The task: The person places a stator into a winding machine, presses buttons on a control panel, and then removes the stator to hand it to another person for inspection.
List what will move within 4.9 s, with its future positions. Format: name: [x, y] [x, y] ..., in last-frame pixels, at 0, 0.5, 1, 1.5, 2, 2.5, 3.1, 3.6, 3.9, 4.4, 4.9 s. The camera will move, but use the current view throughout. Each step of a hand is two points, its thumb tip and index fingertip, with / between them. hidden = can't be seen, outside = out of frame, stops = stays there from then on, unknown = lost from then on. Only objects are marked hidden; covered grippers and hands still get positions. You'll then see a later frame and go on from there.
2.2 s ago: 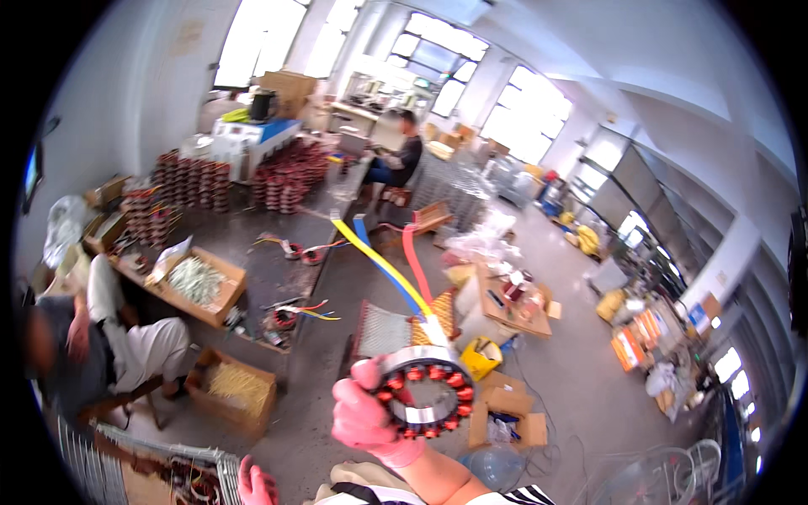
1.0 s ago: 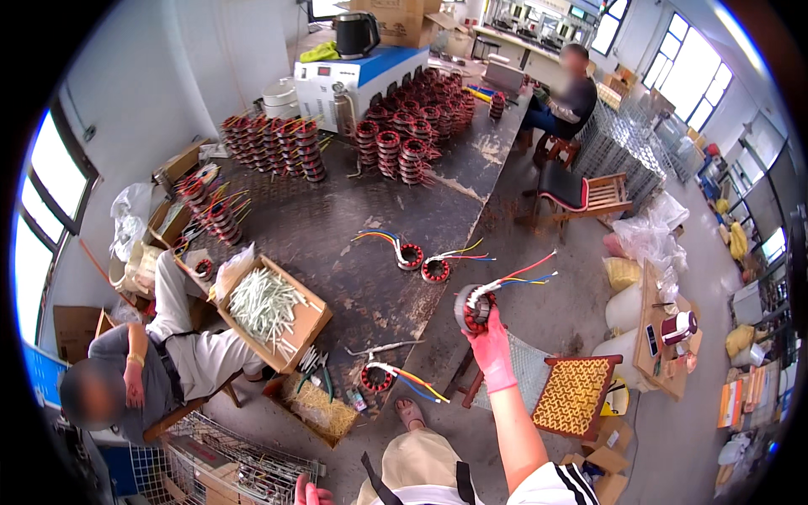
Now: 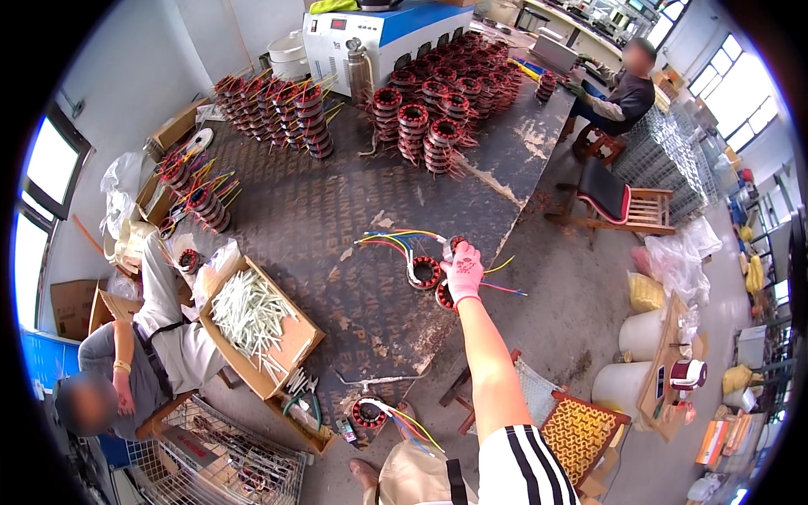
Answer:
copper-wound stator with colored wires: [369, 413] [369, 413] [371, 409] outside outside outside outside hidden hidden hidden outside
right hand: [442, 265]/[459, 250] [408, 369]/[413, 364] [373, 399]/[376, 384] outside outside outside outside outside outside outside outside

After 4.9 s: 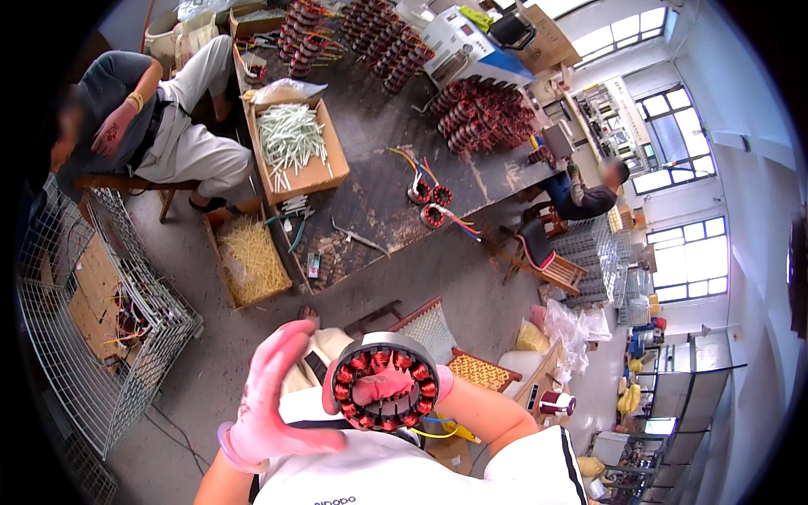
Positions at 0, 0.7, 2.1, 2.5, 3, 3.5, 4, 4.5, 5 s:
copper-wound stator with colored wires: [385, 384] [389, 392] [393, 423] [390, 439] [331, 422] [269, 407] [286, 423] [282, 431] [228, 412]
left hand: [345, 435]/[305, 338] [393, 447]/[374, 343] [391, 488]/[301, 344] [383, 500]/[286, 370] [350, 473]/[290, 370] [320, 451]/[218, 378] [333, 458]/[228, 392] [212, 421]/[230, 366] [273, 410]/[170, 394]
right hand: [369, 367]/[330, 381] [371, 393]/[337, 388] [366, 425]/[332, 418] [364, 423]/[329, 417] [328, 415]/[306, 404] [308, 395]/[295, 375] [314, 436]/[311, 378] [308, 440]/[299, 389] [306, 457]/[283, 443]

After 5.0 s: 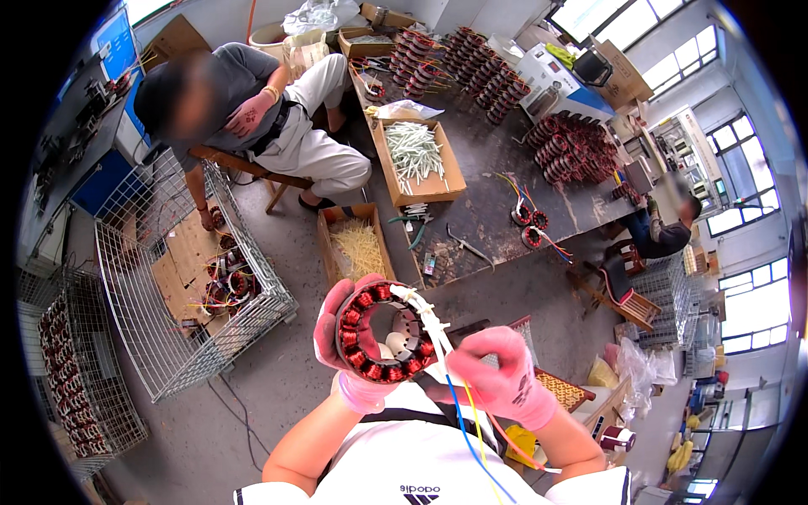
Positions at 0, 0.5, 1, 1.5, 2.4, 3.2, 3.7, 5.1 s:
copper-wound stator with colored wires: [386, 332] [395, 331] [418, 338] [449, 350] [520, 268] [453, 270] stops
left hand: [422, 341]/[336, 304] [448, 387]/[347, 307] [450, 396]/[356, 314] [352, 354]/[378, 301] [436, 337]/[423, 326] [342, 373]/[323, 351] [339, 402]/[324, 395] [436, 311]/[413, 305]
right hand: [445, 384]/[444, 352] [469, 368]/[459, 358] [492, 398]/[478, 380] [459, 404]/[483, 358] [525, 277]/[518, 240] [449, 280]/[451, 282] [425, 317]/[425, 319] [544, 220]/[545, 226]

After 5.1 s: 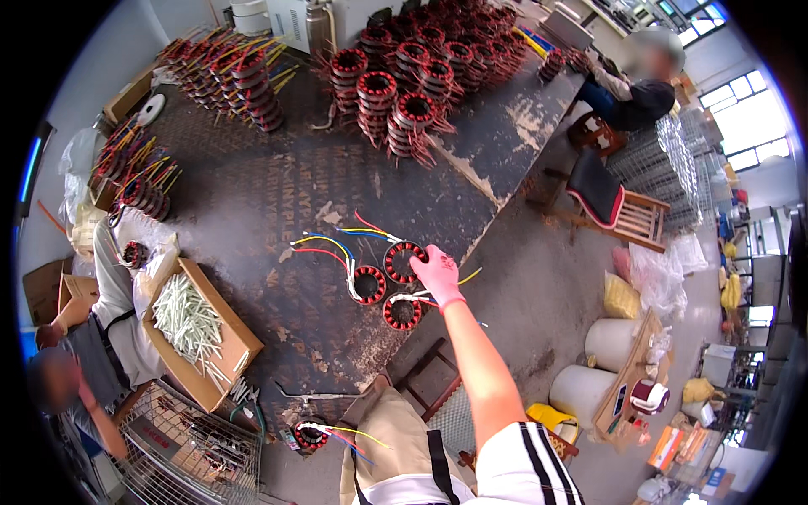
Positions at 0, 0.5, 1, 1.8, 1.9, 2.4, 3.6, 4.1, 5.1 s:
copper-wound stator with colored wires: [405, 261] hidden hidden hidden hidden outside [545, 158] stops
left hand: outside/[294, 502] outside outside outside outside outside outside/[303, 503] outside outside/[309, 500]
right hand: [412, 260]/[424, 260] outside outside outside outside outside [370, 293]/[364, 289] [439, 245]/[412, 261] [428, 292]/[415, 299]

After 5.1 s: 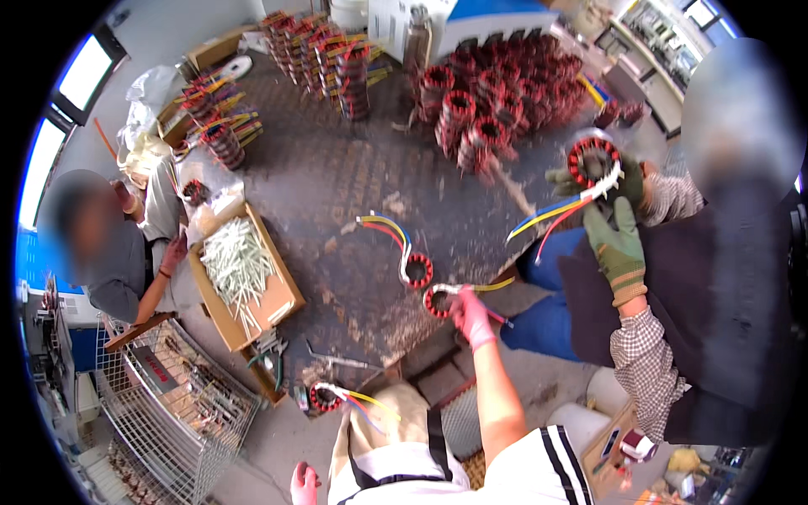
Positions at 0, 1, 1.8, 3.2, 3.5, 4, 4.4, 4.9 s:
copper-wound stator with colored wires: [593, 163] [593, 163] [593, 163] [521, 242] [525, 258] [554, 254] [579, 245] [417, 211]
left hand: [307, 471]/[302, 464] [295, 482]/[295, 476] [274, 443]/[273, 432] [407, 409]/[409, 339] [530, 440]/[572, 348] outside/[626, 447] [248, 381]/[265, 317] [234, 447]/[230, 434]
right hand: [466, 289]/[453, 293] [371, 382]/[376, 381] [630, 231]/[638, 193] [566, 297]/[566, 239] [583, 324]/[586, 258] [573, 314]/[572, 262] [584, 297]/[578, 262] [553, 372]/[556, 345]

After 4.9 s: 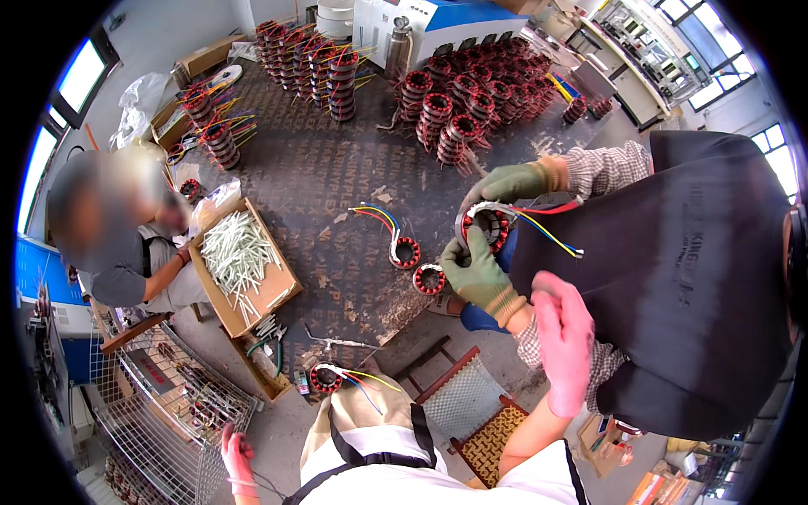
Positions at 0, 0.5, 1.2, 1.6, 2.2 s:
left hand: [234, 429]/[229, 417] [260, 446]/[255, 436] [269, 452]/[263, 443] [274, 447]/[269, 438] [275, 450]/[270, 440]
right hand: [542, 310]/[542, 288] [364, 390]/[367, 389] [401, 346]/[397, 350] [408, 346]/[405, 350] [409, 339]/[407, 344]

